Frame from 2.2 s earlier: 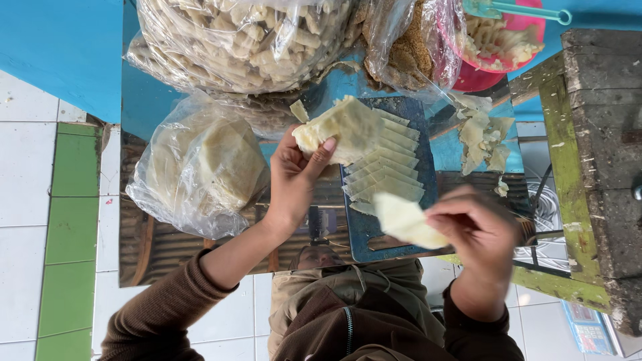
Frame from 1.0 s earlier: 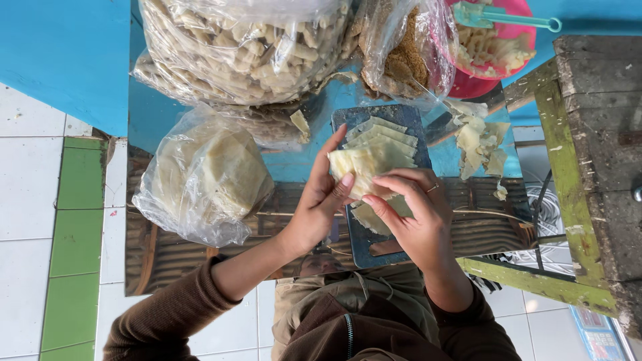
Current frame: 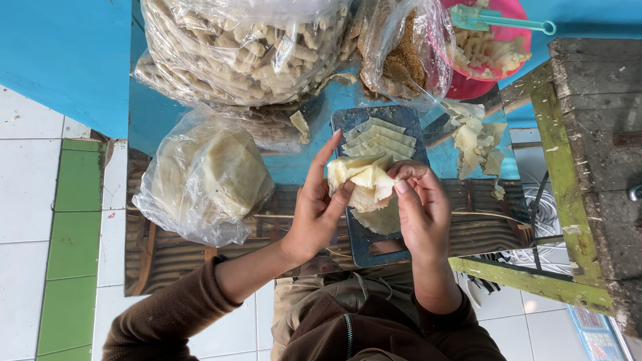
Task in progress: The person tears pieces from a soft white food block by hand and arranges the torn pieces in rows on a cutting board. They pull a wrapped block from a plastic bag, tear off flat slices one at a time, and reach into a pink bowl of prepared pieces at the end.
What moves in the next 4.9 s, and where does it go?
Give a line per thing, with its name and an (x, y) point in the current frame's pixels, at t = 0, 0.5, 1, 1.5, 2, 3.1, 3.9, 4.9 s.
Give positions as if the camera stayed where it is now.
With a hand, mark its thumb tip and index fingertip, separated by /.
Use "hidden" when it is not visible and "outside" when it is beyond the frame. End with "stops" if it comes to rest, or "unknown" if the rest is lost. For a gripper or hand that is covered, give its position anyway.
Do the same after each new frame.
stack of pale pastry wrappers: (356, 176) (350, 169) (354, 177) (351, 173) (338, 159) (294, 151) stops
thin pastry wrapper sheet: (376, 183) (430, 174) (380, 197) (404, 201) (391, 223) (388, 220) (399, 220) (399, 220)
left hand: (352, 185)/(335, 136) (327, 163)/(320, 131) (336, 171)/(333, 141) (329, 168)/(324, 142) (312, 155)/(301, 130) (372, 221)/(365, 196) (361, 221)/(360, 214) (362, 229)/(364, 221)
right hand: (401, 185)/(399, 178) (474, 172)/(461, 155) (403, 191)/(424, 168) (418, 204)/(433, 198) (402, 216)/(413, 200) (384, 209)/(402, 190) (528, 85)/(527, 71) (485, 94)/(497, 71)

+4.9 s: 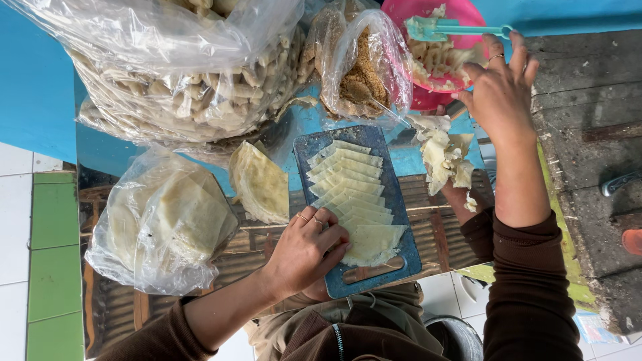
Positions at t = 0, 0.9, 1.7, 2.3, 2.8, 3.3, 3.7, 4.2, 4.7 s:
teal plastic tongs: (455, 30) (461, 31) (457, 35) (457, 36) (452, 29) (441, 26) (459, 35) stops
small pale food scrap: hidden hidden hidden hidden (457, 64) (452, 74) (410, 14) hidden hidden
right hand: (456, 97)/(465, 74) (445, 94)/(454, 81) (437, 109)/(469, 59) (459, 80)/(463, 73) (448, 54)/(452, 51) (449, 56)/(447, 57) outside unknown

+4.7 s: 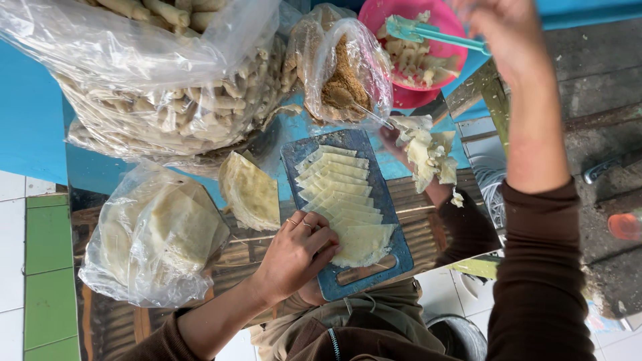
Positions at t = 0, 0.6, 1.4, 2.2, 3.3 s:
left hand: (335, 250)/(333, 242) (337, 253)/(335, 245) (339, 251)/(337, 241) (340, 288)/(353, 246) (335, 265)/(348, 248)
right hand: (453, 31)/(439, 19) (449, 92)/(437, 68) (457, 85)/(457, 66) (399, 236)/(372, 232) (451, 94)/(453, 86)

